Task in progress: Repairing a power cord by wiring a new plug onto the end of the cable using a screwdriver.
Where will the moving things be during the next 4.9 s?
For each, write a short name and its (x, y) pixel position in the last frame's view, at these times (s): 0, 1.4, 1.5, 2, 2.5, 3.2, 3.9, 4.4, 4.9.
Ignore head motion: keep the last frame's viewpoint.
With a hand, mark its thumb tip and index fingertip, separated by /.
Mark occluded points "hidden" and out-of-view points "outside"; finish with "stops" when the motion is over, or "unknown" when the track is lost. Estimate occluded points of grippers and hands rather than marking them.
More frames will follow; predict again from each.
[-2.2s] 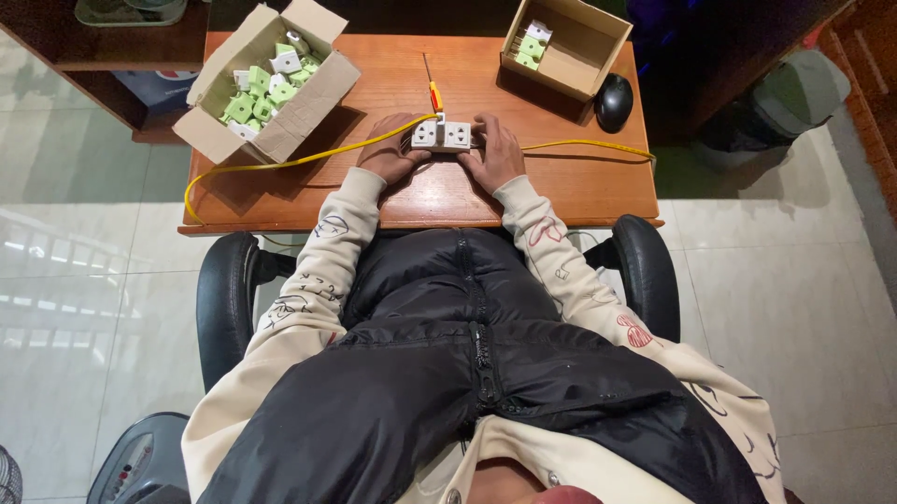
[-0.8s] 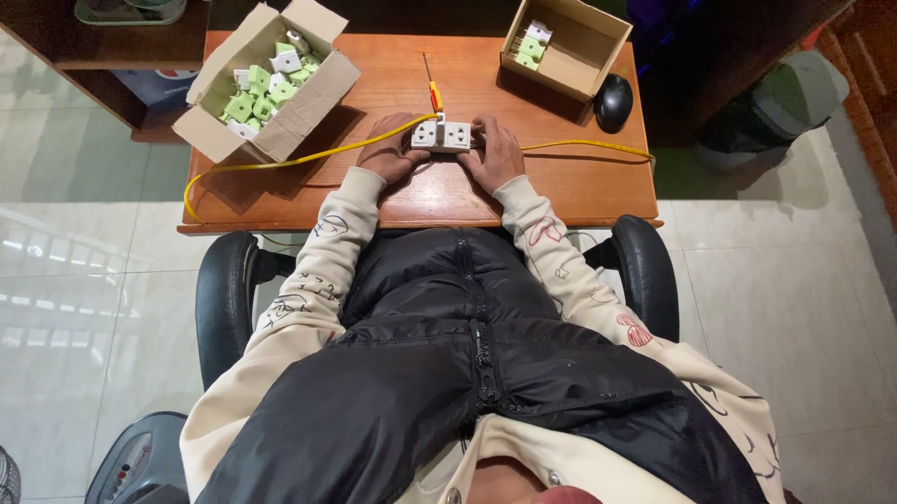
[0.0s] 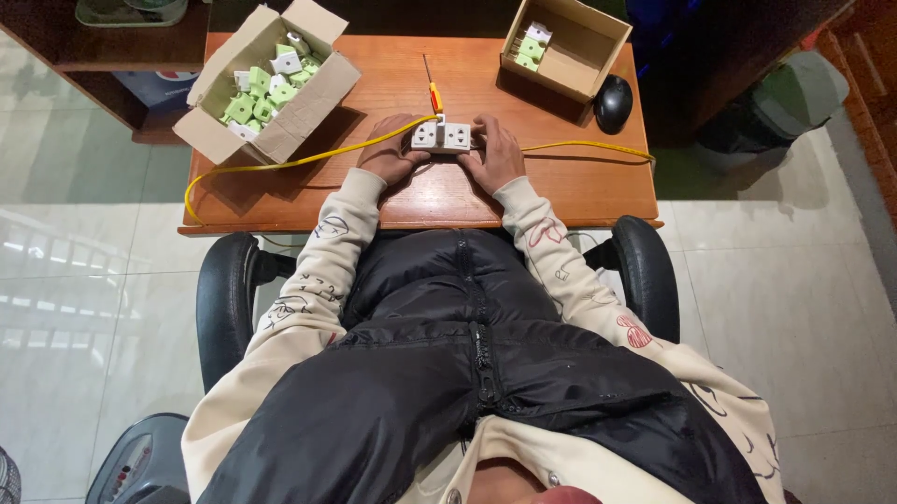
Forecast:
white power strip: (442, 137) (449, 141) (449, 141) (452, 143) (456, 148) (522, 110) stops
white plug on yellow cord: (440, 123) (441, 128) (441, 128) (443, 127) (407, 117) (434, 135) (431, 132) (398, 107) (404, 110)
red and yellow screwdriver: (433, 87) (433, 87) (433, 87) (433, 87) (433, 87) (433, 87) (433, 87) (446, 130) (449, 131)
left hand: (432, 156)/(428, 118) (453, 146)/(440, 127) (453, 146)/(439, 128) (458, 143)/(440, 129) (425, 126)/(413, 100) (442, 137)/(435, 137) (431, 146)/(425, 128) (400, 122)/(395, 106) (410, 122)/(401, 111)
right hand: (458, 159)/(473, 119) (452, 158)/(450, 128) (452, 158)/(450, 128) (452, 160)/(450, 128) (460, 168)/(471, 138) (446, 140)/(466, 110) (425, 137)/(427, 109) (435, 141)/(437, 117) (450, 130)/(452, 130)

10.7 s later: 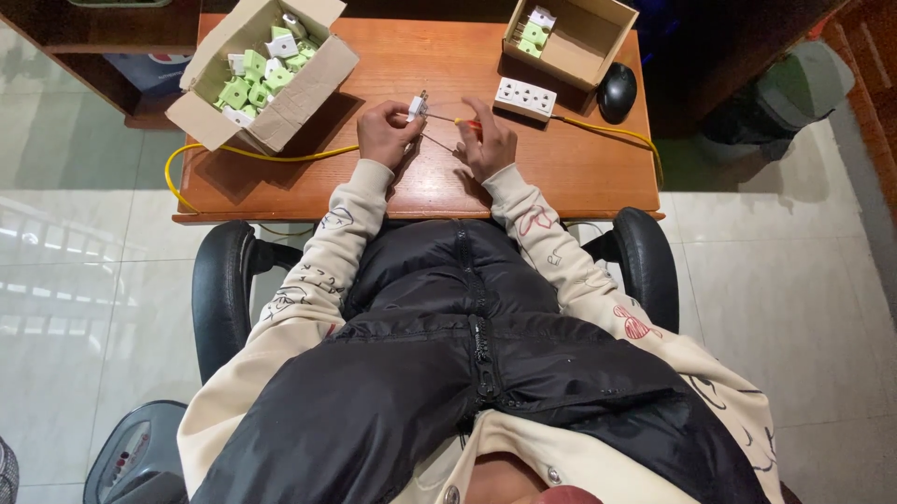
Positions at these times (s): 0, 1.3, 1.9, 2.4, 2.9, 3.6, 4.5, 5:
red and yellow screwdriver: (458, 120) (457, 120) (456, 122) (458, 122) (458, 121) (458, 121) (460, 120) (474, 110)
right hand: (458, 123)/(461, 96) (453, 129)/(457, 94) (463, 118)/(454, 101) (460, 121)/(453, 100) (461, 123)/(455, 98) (452, 126)/(456, 95) (464, 120)/(462, 97) (478, 108)/(478, 98)

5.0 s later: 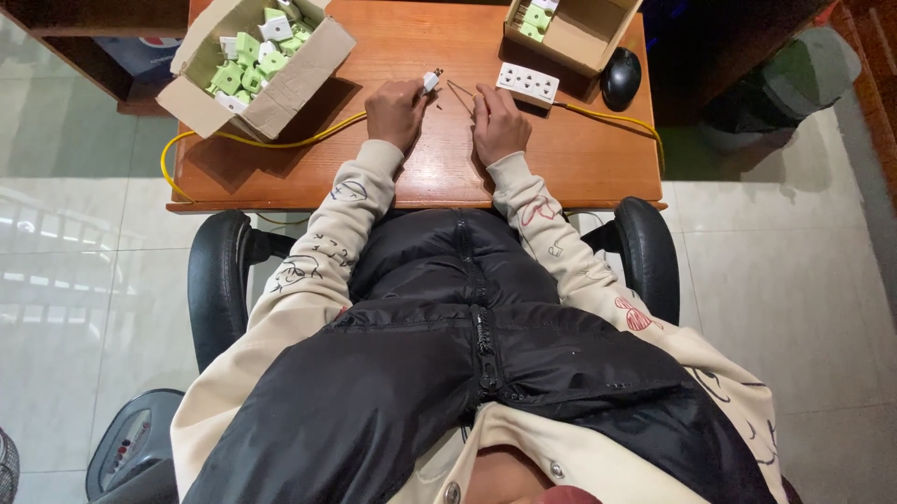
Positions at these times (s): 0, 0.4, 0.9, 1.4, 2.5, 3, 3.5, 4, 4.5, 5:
red and yellow screwdriver: (474, 97) (473, 92) (461, 111) (459, 110) (464, 110) (467, 102) (459, 104) (468, 107) stops
white plug cover: hidden (434, 89) (436, 91) (409, 82) hidden (416, 79) stops
left hand: (429, 93)/(420, 94) (431, 97)/(429, 69) (441, 104)/(431, 87) (414, 84)/(401, 62) (442, 93)/(437, 83) (434, 86)/(431, 61) (431, 84)/(428, 77) (434, 94)/(427, 81) stops
right hand: (478, 94)/(478, 83) (482, 93)/(476, 89) (463, 108)/(467, 108) (460, 110)/(466, 112) (462, 109)/(470, 111) (469, 104)/(474, 107) (466, 107)/(459, 104) (466, 103)/(468, 89) (482, 96)/(483, 77) (480, 98)/(470, 92)

